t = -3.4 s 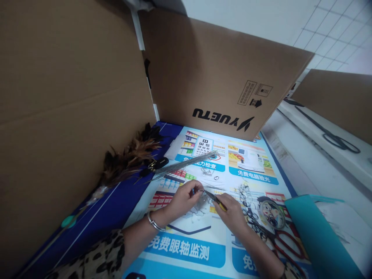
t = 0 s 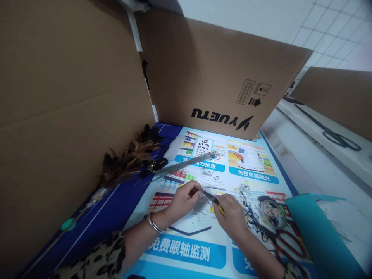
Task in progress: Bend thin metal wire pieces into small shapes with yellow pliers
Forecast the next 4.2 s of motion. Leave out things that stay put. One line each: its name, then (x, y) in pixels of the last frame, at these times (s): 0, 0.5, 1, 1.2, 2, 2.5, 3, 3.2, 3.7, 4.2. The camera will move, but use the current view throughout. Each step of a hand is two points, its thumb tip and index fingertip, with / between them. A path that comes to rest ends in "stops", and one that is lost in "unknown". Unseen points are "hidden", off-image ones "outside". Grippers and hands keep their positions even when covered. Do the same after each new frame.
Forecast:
right hand: (217, 204)/(215, 198) (217, 204)/(216, 198) (217, 204)/(215, 198) (217, 204)/(215, 199) (215, 205)/(213, 205) stops

